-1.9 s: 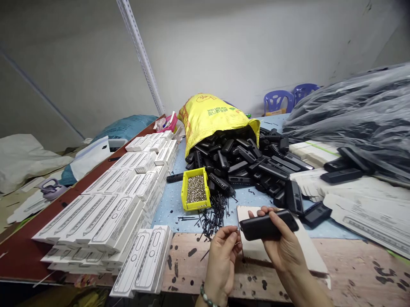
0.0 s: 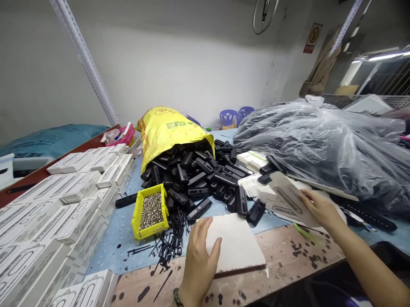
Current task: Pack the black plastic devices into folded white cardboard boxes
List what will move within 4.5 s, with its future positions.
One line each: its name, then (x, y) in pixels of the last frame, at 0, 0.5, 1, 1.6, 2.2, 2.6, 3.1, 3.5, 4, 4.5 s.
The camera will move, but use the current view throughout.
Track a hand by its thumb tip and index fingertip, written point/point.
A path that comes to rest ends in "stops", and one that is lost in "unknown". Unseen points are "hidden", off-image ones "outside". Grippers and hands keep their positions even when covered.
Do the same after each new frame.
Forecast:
black plastic device: (199, 209) (199, 209) (199, 209) (199, 209) (199, 209) (193, 203) (174, 234) hidden hidden hidden
white cardboard box: (286, 200) (195, 268) (189, 294) (173, 282) outside (135, 279) (133, 273) (119, 274) (120, 272) (169, 259)
left hand: (219, 239)/(214, 219) (221, 265)/(224, 242) (219, 306)/(226, 271) (193, 279)/(183, 252) (172, 300)/(157, 273) (156, 284)/(151, 260) (166, 267)/(160, 244) (150, 271)/(139, 252) (147, 270)/(136, 252) (181, 270)/(189, 235)
right hand: (296, 197)/(295, 196) (219, 256)/(203, 236) (216, 258)/(205, 230) (196, 268)/(186, 260) (182, 239)/(174, 236) (196, 214)/(190, 203) (184, 227)/(178, 217) (182, 225)/(180, 229) (178, 232)/(177, 234) (188, 224)/(193, 229)

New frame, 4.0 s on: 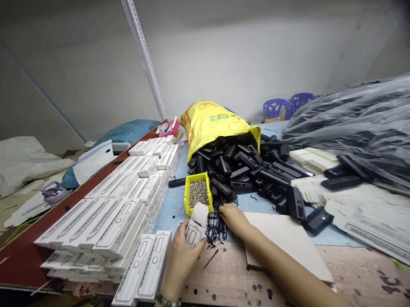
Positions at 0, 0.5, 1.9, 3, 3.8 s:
white cardboard box: (195, 229) (236, 230) (207, 255) (151, 249) (151, 249)
white cardboard box: (373, 229) (373, 229) (373, 229) (325, 242) (274, 270)
left hand: (202, 237)/(191, 221) (231, 247)/(238, 219) (214, 253)/(206, 232) (301, 244)/(284, 220) (300, 298)/(286, 264)
right hand: (223, 215)/(222, 216) (239, 208)/(241, 215) (219, 253)/(208, 239) (325, 218)/(314, 212) (286, 246)/(270, 210)

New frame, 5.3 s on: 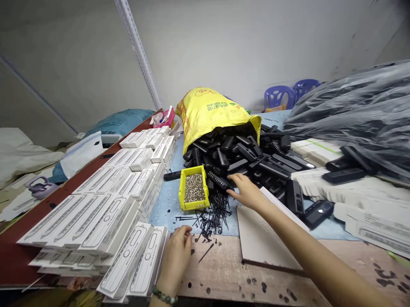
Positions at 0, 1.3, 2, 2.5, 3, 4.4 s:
white cardboard box: (282, 207) (282, 207) (282, 207) (295, 216) (238, 229) (229, 237)
black plastic device: (220, 181) (268, 235) (272, 227) (353, 209) (295, 224) (246, 214)
left hand: (192, 233)/(194, 232) (239, 238)/(237, 240) (233, 230)/(235, 220) (278, 213)/(289, 204) (236, 223)/(234, 216) (229, 245)/(223, 219)
right hand: (233, 189)/(230, 178) (273, 218)/(279, 219) (267, 217)/(273, 213) (363, 192)/(360, 194) (294, 205)/(295, 204) (241, 209)/(248, 200)

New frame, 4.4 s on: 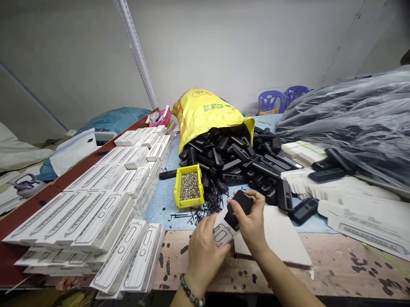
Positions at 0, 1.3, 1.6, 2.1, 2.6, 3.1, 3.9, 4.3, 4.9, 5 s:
white cardboard box: (222, 231) (214, 239) (211, 238) (151, 250) (112, 253) stops
white cardboard box: (366, 226) (366, 226) (366, 226) (366, 226) (366, 226) (366, 226) (262, 229) (249, 249) (242, 242) (240, 241)
left hand: (222, 239)/(216, 215) (220, 240)/(212, 219) (216, 238)/(208, 222) (165, 243)/(151, 228) (119, 269)/(109, 252) (203, 220)/(203, 209) (272, 220)/(272, 206) (276, 276)/(270, 243) (237, 252)/(239, 228) (234, 249)/(237, 229)
right hand: (234, 204)/(241, 197) (214, 225)/(206, 213) (215, 232)/(210, 229) (192, 235)/(185, 227) (137, 266)/(146, 247) (329, 217)/(331, 195) (278, 221)/(276, 208) (270, 251)/(255, 238) (253, 238)/(234, 219) (249, 240)/(234, 223)

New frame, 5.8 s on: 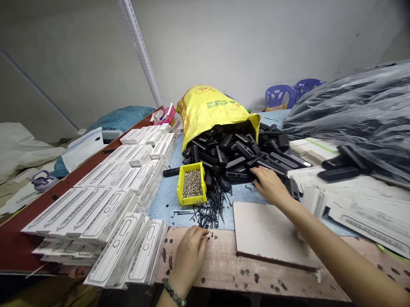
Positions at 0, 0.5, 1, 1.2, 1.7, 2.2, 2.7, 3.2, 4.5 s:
white cardboard box: (313, 205) (313, 205) (313, 205) (313, 205) (313, 205) (313, 205) (338, 219) (236, 230) (206, 222)
black plastic device: (258, 177) (252, 184) (264, 219) (264, 223) (262, 226) (267, 222) (266, 209) (263, 210) hidden
left hand: (204, 236)/(209, 233) (204, 229)/(212, 231) (238, 230)/(234, 229) (234, 228)/(230, 229) (236, 230)/(233, 233) (236, 228)/(230, 215) (262, 227)/(273, 208) (233, 241)/(227, 216) (210, 235)/(207, 215)
right hand: (258, 181)/(253, 171) (256, 186)/(252, 179) (264, 212)/(268, 209) (273, 210)/(277, 207) (266, 211)/(271, 211) (259, 213)/(263, 212) (328, 234)/(336, 218) (261, 221)/(244, 204) (237, 202)/(236, 208)

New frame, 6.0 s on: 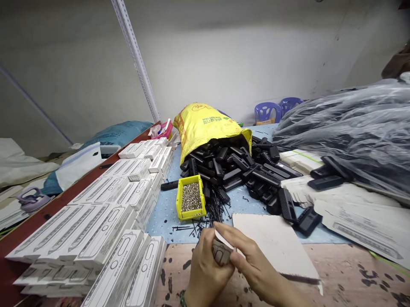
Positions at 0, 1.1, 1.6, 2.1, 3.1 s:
white cardboard box: (221, 250) (171, 246) (184, 246) stops
black plastic device: (325, 182) (325, 182) (324, 179) (290, 204) (269, 216)
left hand: (226, 253)/(220, 233) (195, 236)/(185, 222) (211, 227)/(206, 214) (198, 192)/(197, 194) (239, 222)/(235, 224)
right hand: (225, 245)/(212, 228) (323, 230)/(317, 221) (323, 180)/(313, 176) (286, 206)/(280, 196) (266, 207)/(270, 208)

